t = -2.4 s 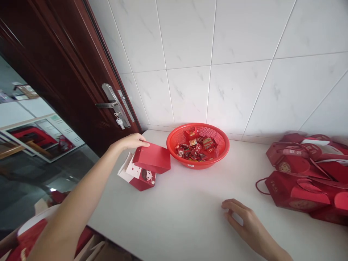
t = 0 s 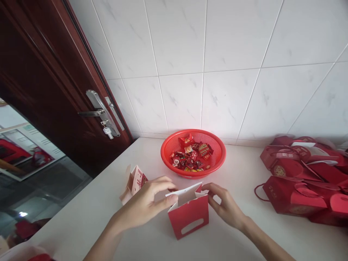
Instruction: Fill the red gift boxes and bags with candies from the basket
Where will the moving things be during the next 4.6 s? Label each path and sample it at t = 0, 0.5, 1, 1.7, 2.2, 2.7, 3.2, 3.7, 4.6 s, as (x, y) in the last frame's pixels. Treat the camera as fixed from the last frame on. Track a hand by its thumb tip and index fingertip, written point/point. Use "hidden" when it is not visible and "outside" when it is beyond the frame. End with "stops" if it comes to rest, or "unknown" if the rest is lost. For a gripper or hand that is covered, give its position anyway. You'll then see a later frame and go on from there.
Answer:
red and white cartoon couple gift box: (135, 183) (141, 187) (150, 175) (161, 180) stops
left hand: (176, 194)/(173, 199) (133, 178)/(135, 170) (136, 168)/(137, 168) (183, 171)/(183, 163) (187, 148)/(186, 148) (193, 150)/(196, 147) (189, 147)/(188, 144) (193, 155)/(195, 149) (191, 154)/(190, 152)
right hand: (208, 194)/(200, 193) (207, 153)/(202, 153) (202, 156)/(199, 156) (202, 156)/(199, 156) (202, 157)/(199, 156) (202, 157)/(199, 155) (202, 157)/(199, 155) (206, 151)/(204, 146) (206, 151)/(204, 145)

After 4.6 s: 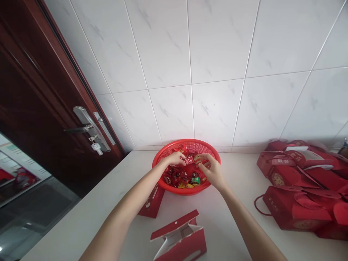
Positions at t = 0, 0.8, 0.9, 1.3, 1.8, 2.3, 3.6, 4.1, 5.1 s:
left hand: (186, 166)/(185, 164) (187, 182)/(191, 172) (187, 185)/(190, 175) (180, 167)/(186, 162) (178, 192)/(178, 181) (181, 169)/(186, 168) (173, 188)/(171, 179) (180, 171)/(184, 163) (185, 171)/(184, 168)

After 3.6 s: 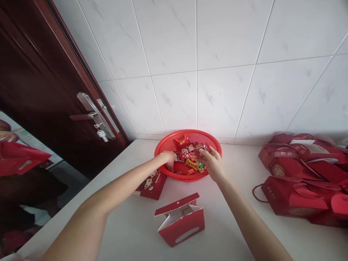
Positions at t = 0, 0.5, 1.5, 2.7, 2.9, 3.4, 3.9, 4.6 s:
handful of red wrapped candies: (202, 149) (202, 150) (206, 149) (210, 149) stops
left hand: (175, 174)/(172, 166) (182, 159)/(186, 152) (186, 160)/(185, 157) (192, 152)/(189, 150) (189, 153)/(186, 151) (193, 162)/(192, 158) unknown
right hand: (199, 149)/(199, 149) (200, 147)/(199, 148) (204, 147)/(204, 146) (211, 143)/(212, 143) stops

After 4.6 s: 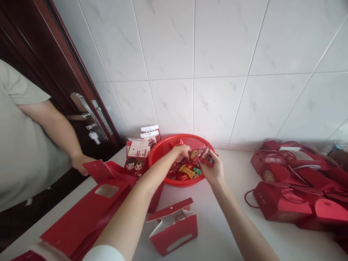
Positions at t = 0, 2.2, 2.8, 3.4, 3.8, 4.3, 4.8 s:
handful of red wrapped candies: (206, 156) (207, 156) (209, 157) (210, 161) (207, 156) (212, 154) (215, 157)
red candy packet with white label: hidden (197, 154) (196, 156) (192, 161) (191, 157) (191, 151) (187, 155)
flat red gift bag with window: (109, 221) hidden (103, 221) (89, 231) stops
flat red gift bag with window: (84, 216) hidden (73, 209) stops

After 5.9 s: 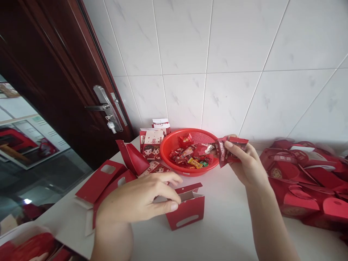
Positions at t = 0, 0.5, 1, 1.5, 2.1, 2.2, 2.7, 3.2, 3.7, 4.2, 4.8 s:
red gift bag with oval window: (186, 208) (195, 201) (196, 195) (193, 195) (196, 196) (195, 198) (193, 201) stops
handful of red wrapped candies: (229, 150) (221, 172) (225, 185) (213, 189) (216, 168) (213, 165) (207, 158) (220, 149) (221, 158) (236, 163) (201, 194)
red candy packet with white dots: hidden hidden hidden hidden hidden hidden hidden (195, 157) (197, 160) (206, 170) (190, 197)
left hand: (177, 202)/(175, 209) (182, 195)/(194, 184) (179, 194)/(207, 179) (180, 195)/(202, 188) (180, 195)/(204, 185) (181, 194)/(201, 185) (199, 173)/(200, 171) (196, 166)/(200, 154) (187, 160)/(194, 155) (186, 188)/(184, 199) (181, 208)/(193, 197)
right hand: (223, 141)/(222, 145) (215, 169)/(215, 169) (217, 191)/(213, 185) (203, 195)/(196, 189) (207, 167)/(207, 165) (206, 164)/(205, 162) (206, 150)/(204, 152) (217, 141)/(210, 140) (205, 158)/(205, 154) (218, 164)/(220, 165) (199, 186)/(195, 195)

